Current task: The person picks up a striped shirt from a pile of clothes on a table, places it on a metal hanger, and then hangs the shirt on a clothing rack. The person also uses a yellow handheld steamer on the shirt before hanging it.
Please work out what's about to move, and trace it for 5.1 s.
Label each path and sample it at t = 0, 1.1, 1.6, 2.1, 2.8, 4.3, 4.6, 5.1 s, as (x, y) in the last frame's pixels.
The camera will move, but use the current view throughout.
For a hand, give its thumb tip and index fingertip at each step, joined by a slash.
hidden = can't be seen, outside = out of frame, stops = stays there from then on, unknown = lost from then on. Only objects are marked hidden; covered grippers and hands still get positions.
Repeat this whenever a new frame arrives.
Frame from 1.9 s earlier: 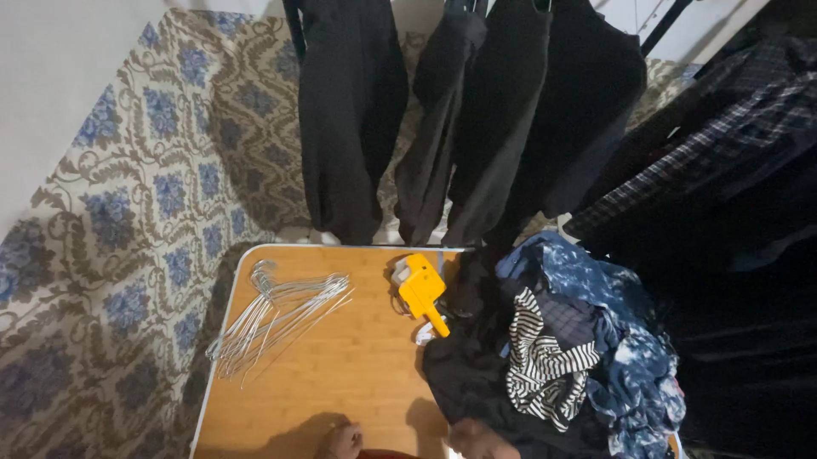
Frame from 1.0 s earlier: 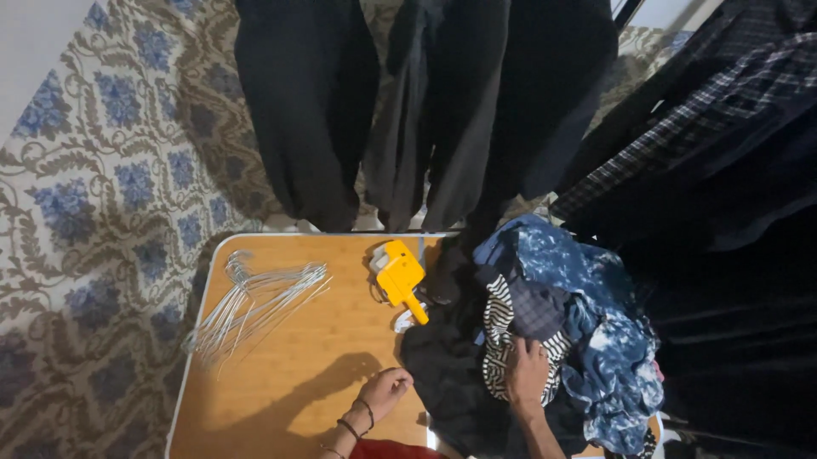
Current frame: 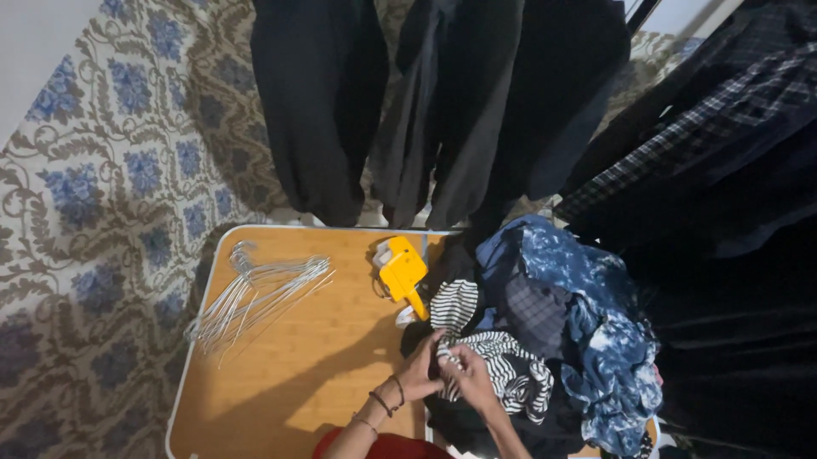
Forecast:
black and white striped shirt: (485, 354) (424, 338) (424, 352) (398, 341) (366, 301) (407, 350) (407, 332) (425, 335)
left hand: (443, 382)/(441, 328) (386, 314)/(395, 304) (366, 327)/(362, 343) (296, 294)/(309, 302) (351, 294)/(373, 295) (394, 346)/(393, 318) (373, 346)/(366, 313) (377, 364)/(354, 337)
right hand: (442, 362)/(446, 362) (440, 330)/(439, 326) (460, 338)/(459, 339) (483, 347)/(489, 360) (393, 327)/(391, 305) (411, 330)/(409, 311) (469, 292)/(445, 286) (502, 334)/(547, 329)

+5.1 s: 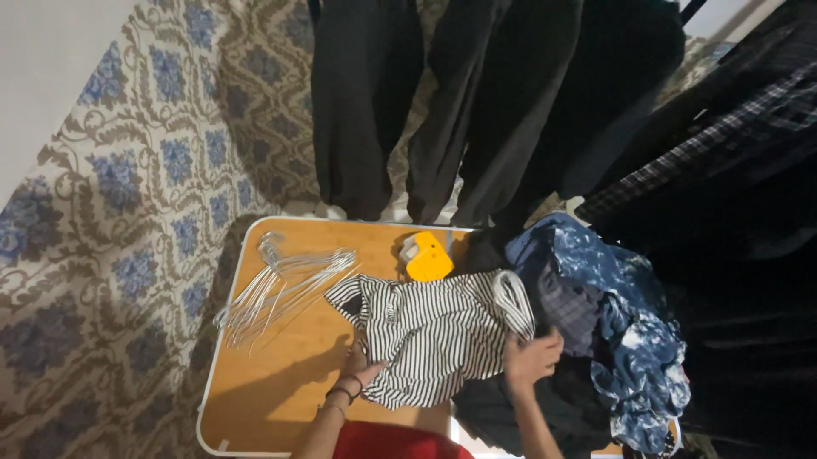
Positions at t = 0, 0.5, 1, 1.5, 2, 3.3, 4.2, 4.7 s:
black and white striped shirt: (431, 334) (423, 341) (390, 398) (382, 389) (385, 370) (433, 347) (411, 366) (408, 374)
left hand: (385, 360)/(362, 333) (373, 344)/(372, 321) (399, 389)/(408, 373) (355, 363)/(345, 319) (323, 360)/(334, 346) (302, 310)/(307, 308) (374, 360)/(385, 344) (388, 367)/(391, 346)
right hand: (513, 333)/(558, 330) (440, 360)/(447, 358) (415, 363)/(415, 339) (434, 358)/(437, 341) (434, 415)/(440, 401) (572, 310)/(569, 306) (444, 387)/(452, 351) (441, 378)/(455, 380)

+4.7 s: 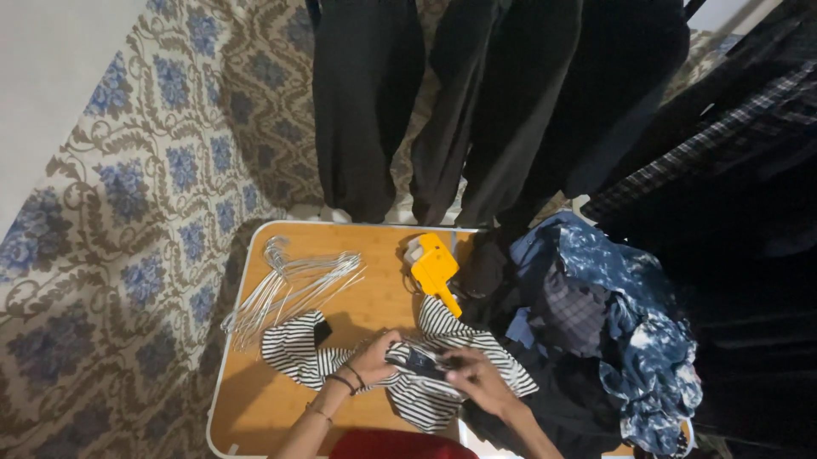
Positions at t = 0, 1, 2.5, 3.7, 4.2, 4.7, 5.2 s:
black and white striped shirt: (415, 372) (410, 361) (399, 379) (395, 363) (404, 298) (424, 402) (407, 358)
left hand: (395, 366)/(398, 345) (374, 333)/(365, 322) (343, 432)/(369, 371) (350, 312)/(351, 297) (330, 240)/(334, 233) (326, 402)/(330, 380) (343, 300)/(343, 293)
right hand: (448, 377)/(462, 379) (459, 354)/(461, 347) (449, 431)/(443, 387) (463, 315)/(468, 301) (507, 261)/(512, 258) (560, 458)/(553, 451) (486, 297)/(490, 293)

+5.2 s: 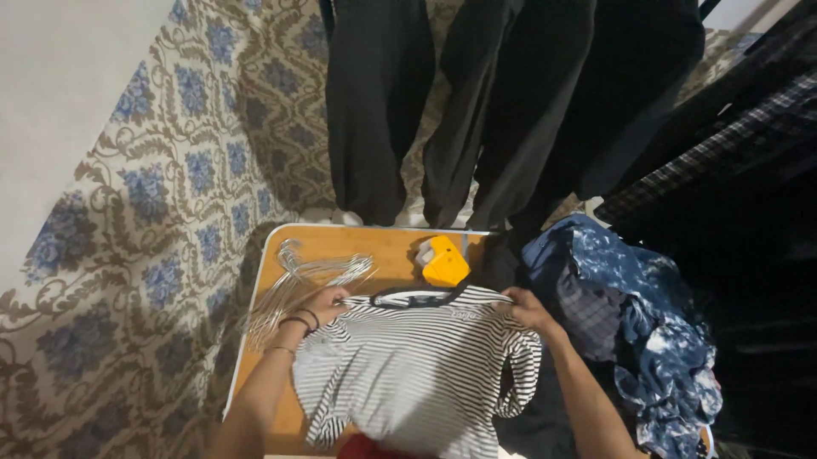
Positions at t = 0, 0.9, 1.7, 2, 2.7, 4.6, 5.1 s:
black and white striped shirt: (415, 367) (416, 363) (416, 358) (418, 351) (418, 369) hidden (412, 379)
left hand: (351, 309)/(350, 301) (344, 286)/(346, 275) (341, 282)/(342, 276) (351, 262)/(343, 249) (365, 407)/(347, 411) unknown
right hand: (494, 305)/(497, 301) (507, 310)/(504, 311) (516, 293)/(517, 286) (510, 274)/(515, 271) (474, 452)/(482, 446) unknown

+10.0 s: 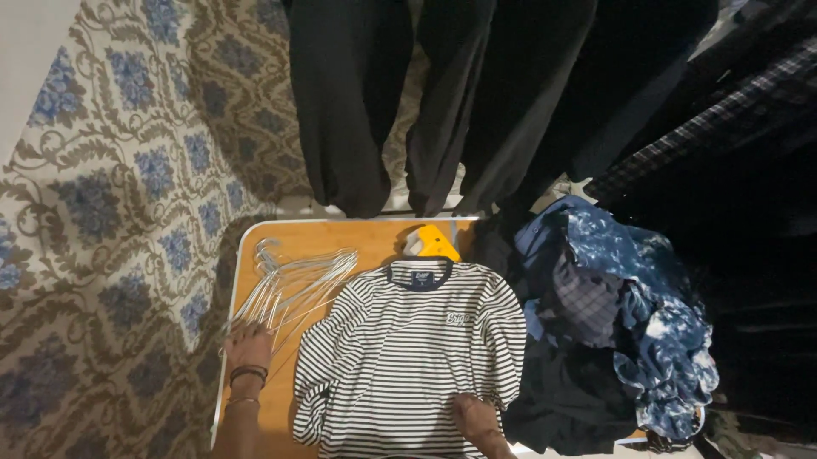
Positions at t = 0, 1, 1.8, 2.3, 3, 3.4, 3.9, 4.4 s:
metal wire hanger: hidden (286, 303) (294, 304) (296, 300) (302, 305) (303, 301) (384, 279) (472, 275)
left hand: (265, 335)/(262, 332) (253, 331)/(245, 338) (271, 330)/(264, 330) (278, 341)/(280, 339) (274, 354)/(272, 353) (273, 361)/(271, 359) (348, 338)/(344, 334) (376, 285)/(373, 275)
right hand: (455, 408)/(455, 403) (453, 405)/(453, 398) (450, 413)/(453, 408) (344, 322)/(343, 295) (349, 303)/(342, 284) (356, 316)/(353, 296) (380, 298)/(381, 300) (469, 273)/(462, 282)

